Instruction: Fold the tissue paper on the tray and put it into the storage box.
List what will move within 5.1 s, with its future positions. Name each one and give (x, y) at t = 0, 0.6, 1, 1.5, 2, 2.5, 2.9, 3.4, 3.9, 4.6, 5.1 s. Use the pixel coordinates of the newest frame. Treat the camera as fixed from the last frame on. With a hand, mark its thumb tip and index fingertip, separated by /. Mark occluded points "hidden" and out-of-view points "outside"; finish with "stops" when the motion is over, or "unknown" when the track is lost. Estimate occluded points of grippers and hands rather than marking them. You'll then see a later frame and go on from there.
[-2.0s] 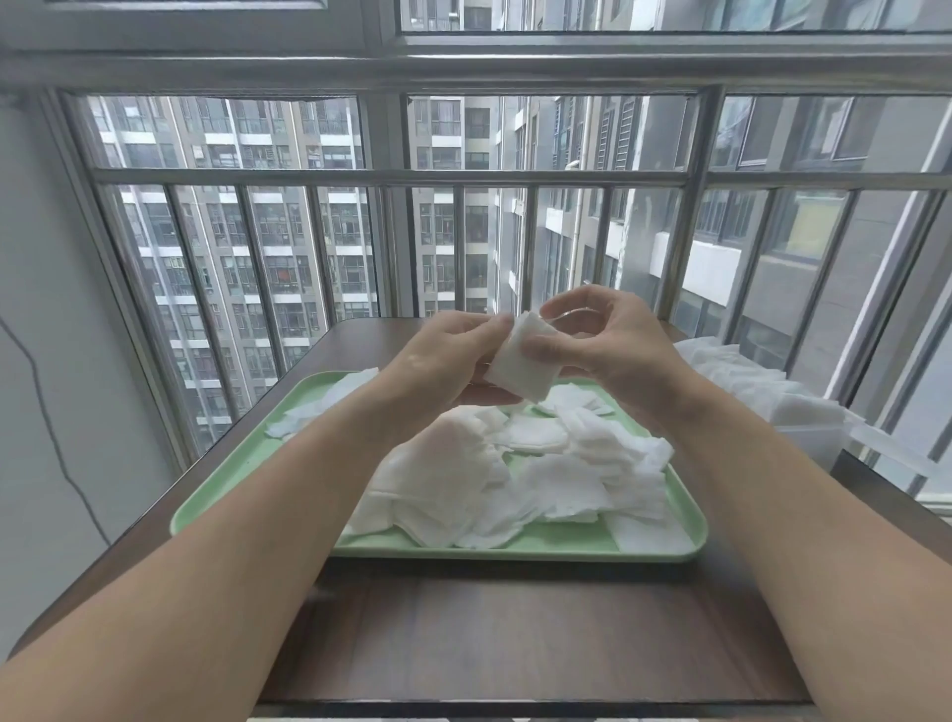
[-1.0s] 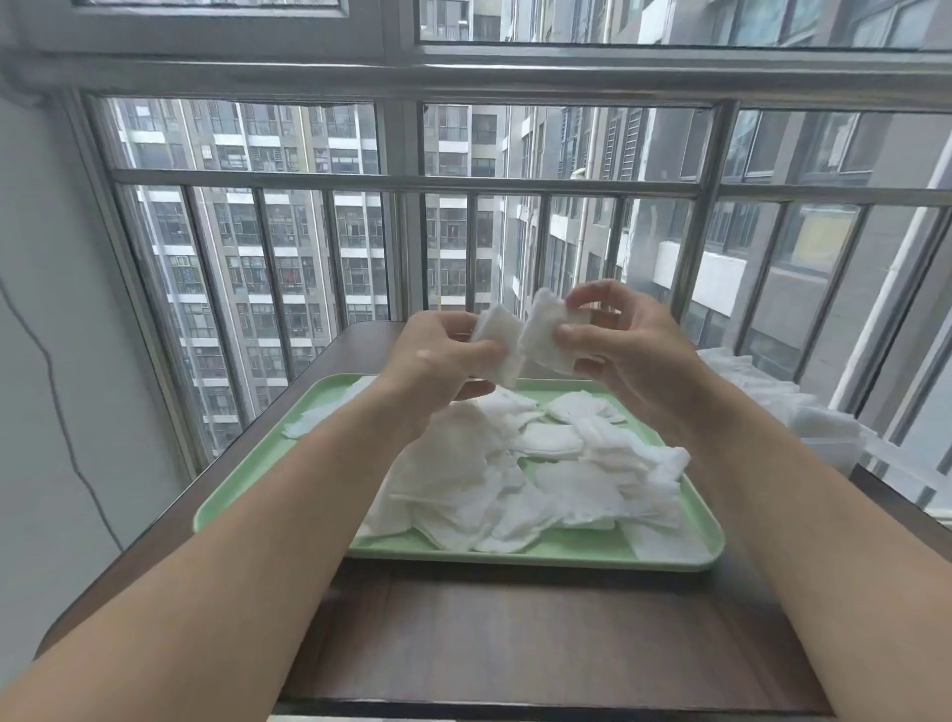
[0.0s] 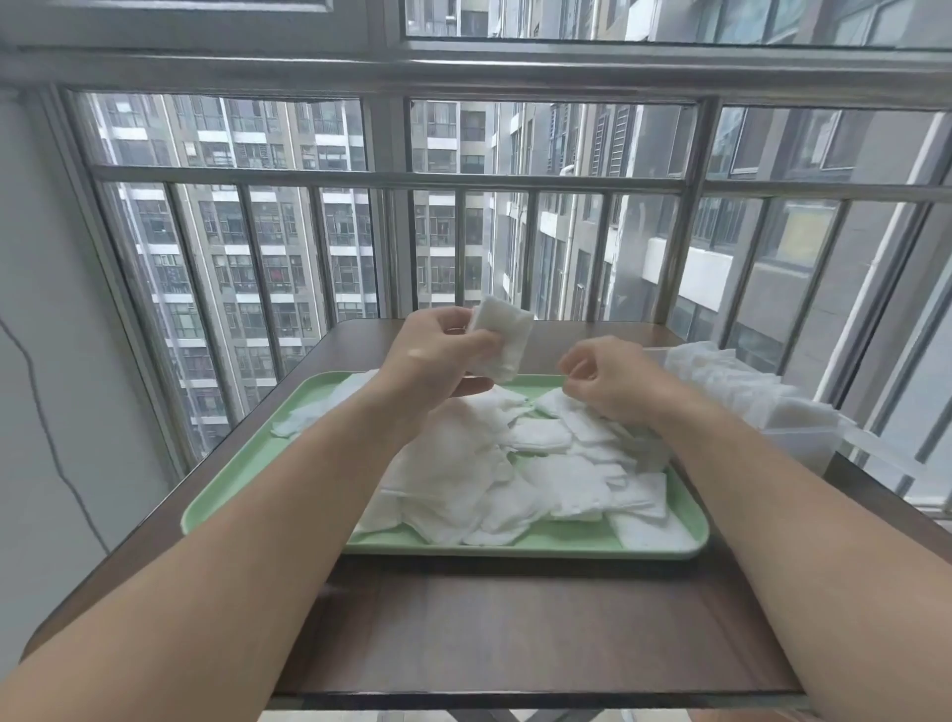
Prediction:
stack of white tissues: (500, 336) (502, 332) (489, 330) (492, 333) (505, 330) (528, 354) (527, 349) (653, 313) (895, 348) (804, 380) (781, 406)
white tissue square: (559, 402) (552, 364) (547, 355) (540, 393) (531, 371) hidden hidden hidden hidden hidden hidden
left hand: (502, 341)/(504, 329) (500, 337)/(504, 330) (486, 334)/(492, 329) (491, 338)/(495, 331) (505, 347)/(507, 335) (525, 337)/(536, 343) (531, 364)/(533, 334) (580, 343)/(570, 315) (786, 397)/(777, 377) (752, 399)/(723, 387) (746, 392)/(713, 385)
right hand: (561, 383)/(559, 374) (553, 375)/(553, 347) (550, 383)/(541, 333) (557, 417)/(541, 373) (545, 372)/(533, 353) (546, 352)/(538, 341) (535, 341)/(548, 309) (666, 322)/(657, 307) (920, 355)/(872, 342) (828, 402)/(812, 375) (802, 396)/(767, 377)

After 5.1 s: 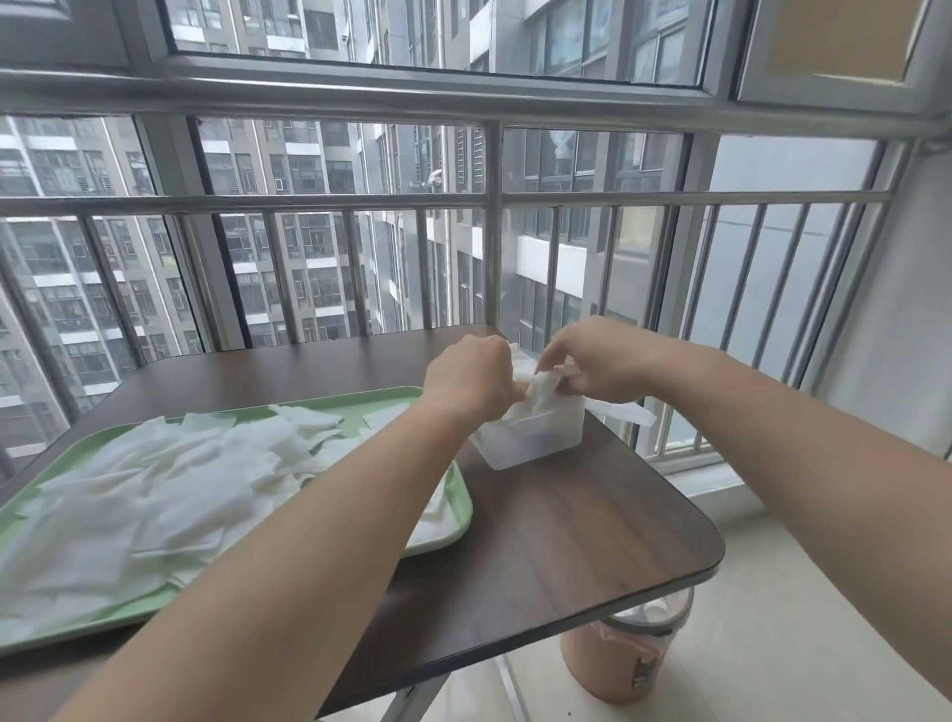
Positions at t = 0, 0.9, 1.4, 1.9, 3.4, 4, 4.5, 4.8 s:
stack of white tissues: hidden hidden hidden (308, 383) (212, 368) (252, 385) (248, 371) (257, 376)
left hand: (522, 383)/(498, 381) (413, 362)/(415, 367) (238, 335)/(240, 344) (214, 339)/(218, 347) (198, 370)/(207, 359) (235, 380)/(256, 367) (245, 380)/(245, 368) (248, 383)/(252, 371)
right hand: (555, 381)/(534, 368) (451, 353)/(426, 371) (328, 411)/(301, 402) (324, 378)/(330, 391) (296, 359)/(303, 356) (261, 390)/(271, 347) (337, 352)/(347, 359) (371, 423)/(396, 411)

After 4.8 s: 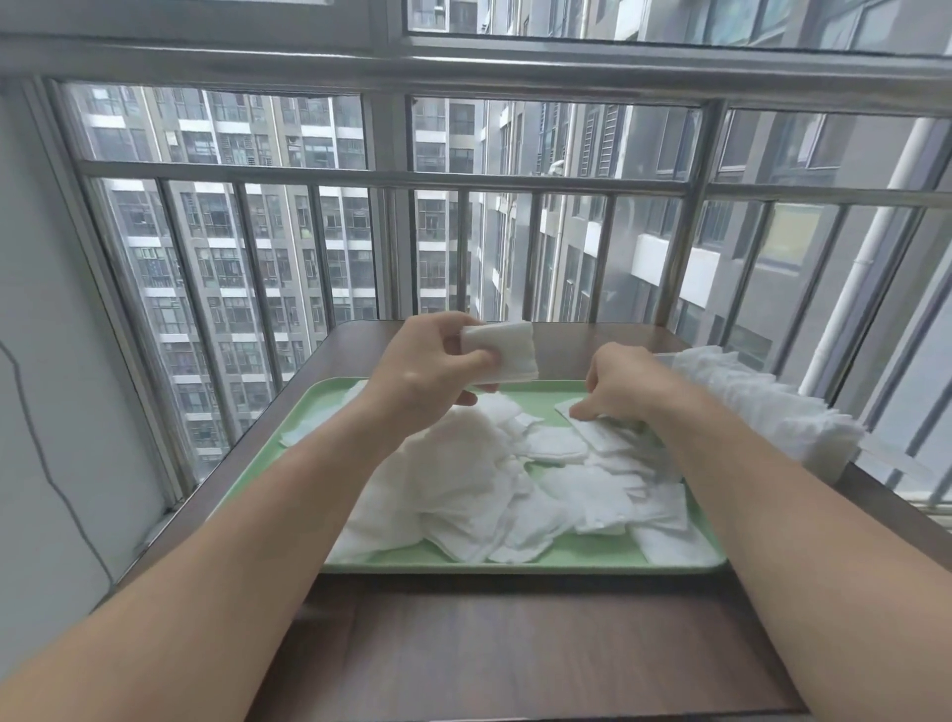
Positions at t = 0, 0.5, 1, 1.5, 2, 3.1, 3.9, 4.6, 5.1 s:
stack of white tissues: (501, 351) (497, 352) (509, 368) (524, 367) (487, 340) (489, 350) (506, 349) (491, 350) (472, 334)
white tissue square: (580, 409) (571, 383) (530, 369) hidden hidden hidden hidden hidden hidden
white tissue square: (552, 444) (552, 444) (552, 444) (552, 444) (552, 444) (552, 444) (552, 444) (553, 443) (552, 363)
left hand: (491, 358)/(498, 346) (486, 359)/(495, 344) (511, 365)/(507, 356) (496, 355)/(520, 361) (490, 343)/(488, 330) (487, 374)/(486, 345) (477, 328)/(499, 336) (486, 350)/(488, 336) (463, 342)/(461, 327)
right hand: (570, 414)/(600, 406) (556, 382)/(552, 380) (518, 370)/(518, 354) (505, 363)/(526, 353) (529, 319)/(533, 360) (531, 344)/(513, 288) (520, 359)/(525, 318) (536, 456)/(538, 420) (540, 353)/(535, 349)

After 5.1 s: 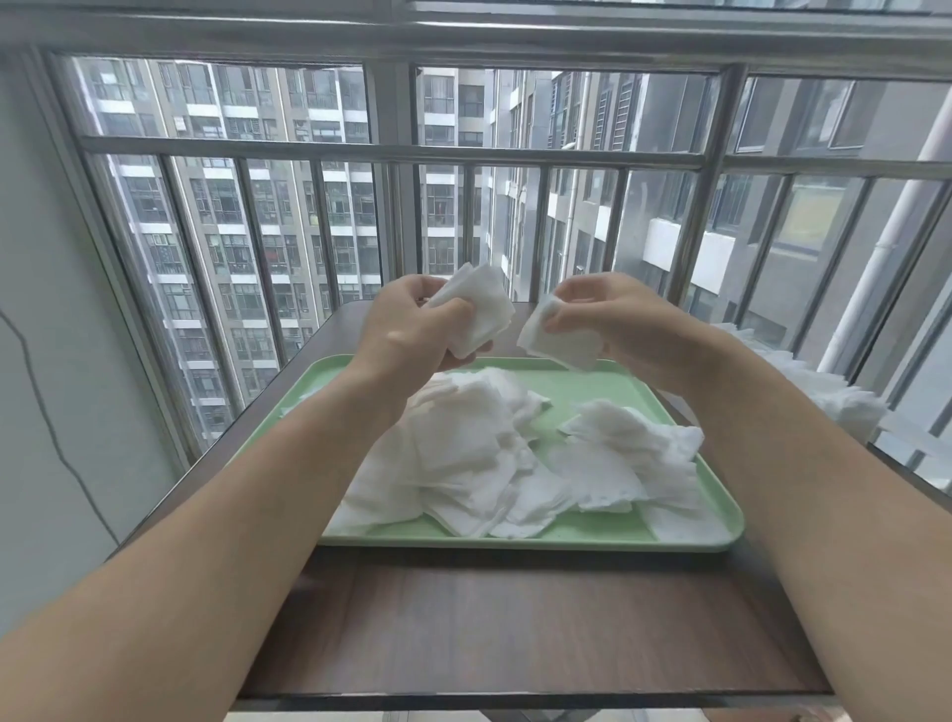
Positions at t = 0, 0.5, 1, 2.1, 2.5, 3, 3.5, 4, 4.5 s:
stack of white tissues: (474, 307) (487, 314) (509, 316) (473, 303) (472, 306) (488, 313) (497, 320) (496, 321) (467, 303)
white tissue square: (558, 336) (538, 317) hidden hidden hidden hidden hidden hidden hidden
white tissue square: hidden hidden hidden hidden (553, 346) (529, 304) hidden hidden hidden
left hand: (465, 315)/(463, 299) (496, 319)/(492, 313) (505, 318)/(511, 308) (467, 314)/(473, 297) (468, 319)/(473, 298) (491, 325)/(471, 301) (491, 343)/(502, 308) (506, 311)/(502, 306) (460, 305)/(461, 284)
right hand: (545, 326)/(540, 323) (538, 314)/(521, 288) (522, 286)/(529, 291) (531, 403)/(496, 384) (551, 365)/(564, 345) (518, 303)/(514, 302) (514, 335)/(527, 301) (500, 316)/(548, 311) (515, 370)/(508, 352)

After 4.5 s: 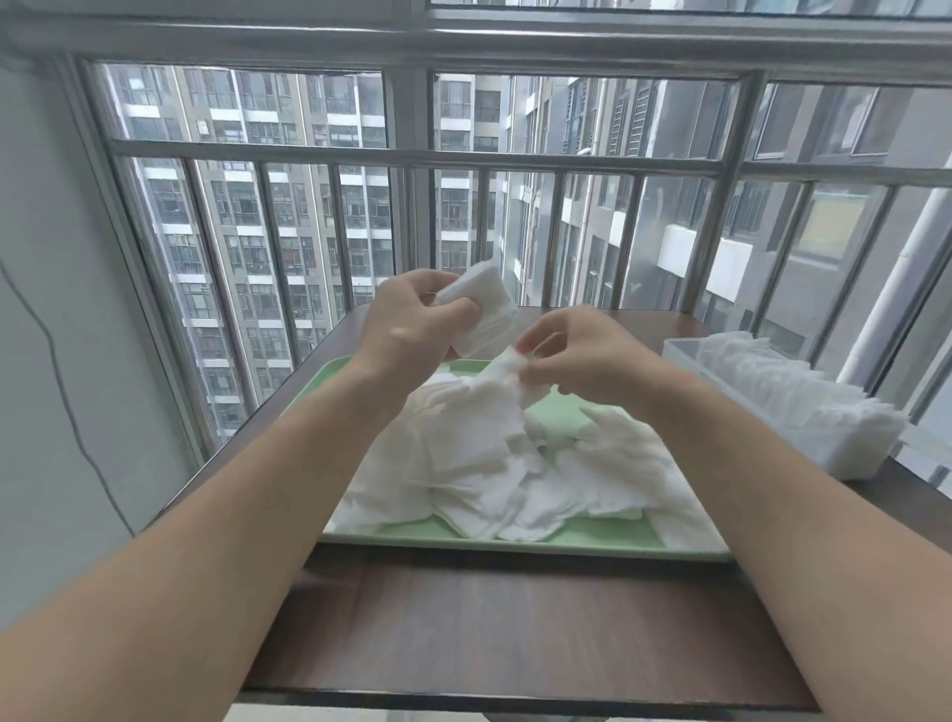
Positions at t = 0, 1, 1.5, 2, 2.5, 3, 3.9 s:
stack of white tissues: (479, 307) (553, 291) (736, 315) (931, 328) (753, 318) (698, 343) (714, 346)
left hand: (472, 309)/(473, 288) (537, 306)/(544, 283) (742, 326)/(710, 297) (797, 338)/(790, 340) (793, 402)/(737, 387) (779, 397)/(726, 387) (777, 388)/(750, 382)
right hand: (525, 375)/(519, 356) (574, 291)/(572, 242) (733, 314)/(721, 265) (909, 338)/(891, 323) (762, 333)/(741, 305) (722, 347)/(695, 341) (731, 299)/(702, 309)

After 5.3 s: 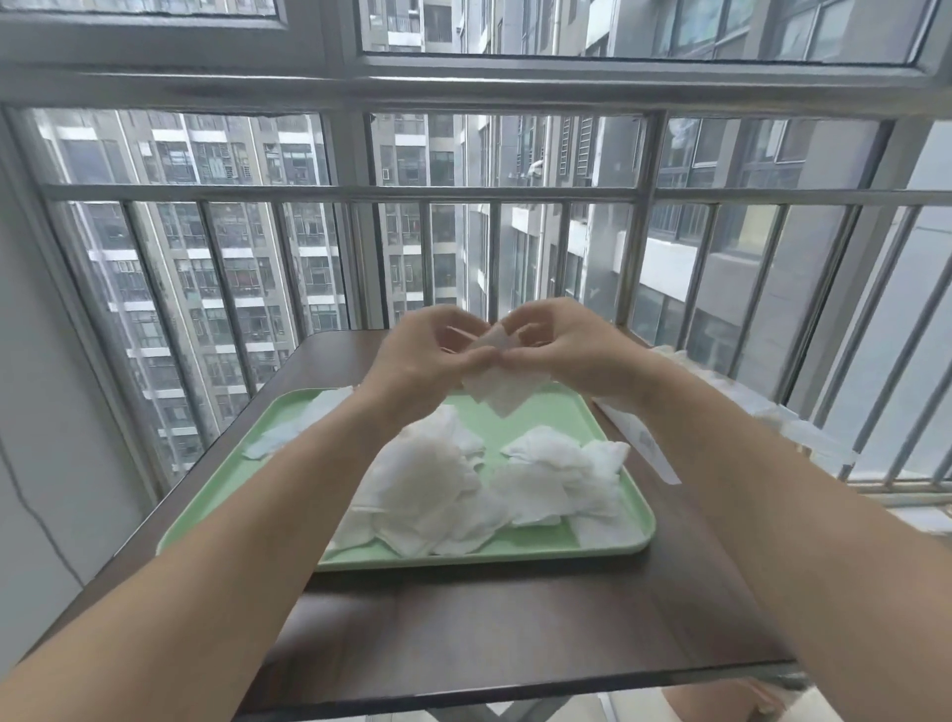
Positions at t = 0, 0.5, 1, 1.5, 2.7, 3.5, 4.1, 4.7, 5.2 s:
white tissue square: (503, 374) (479, 356) (479, 363) (349, 327) (391, 349) (422, 375) (439, 395) (441, 372) (436, 374)
white tissue square: hidden hidden hidden hidden (450, 406) (468, 373) (474, 386) (478, 333) (471, 347)
left hand: (501, 356)/(492, 335) (464, 340)/(472, 341) (477, 349)/(472, 345) (339, 309)/(326, 298) (377, 341)/(372, 329) (437, 357)/(431, 352) (448, 362)/(462, 383) (440, 374)/(445, 354) (437, 352)/(448, 345)
right hand: (495, 360)/(495, 345) (510, 360)/(514, 340) (503, 336)/(498, 338) (438, 390)/(438, 388) (474, 399)/(475, 378) (481, 367)/(485, 343) (474, 380)/(474, 358) (491, 332)/(488, 300) (480, 347)/(487, 334)

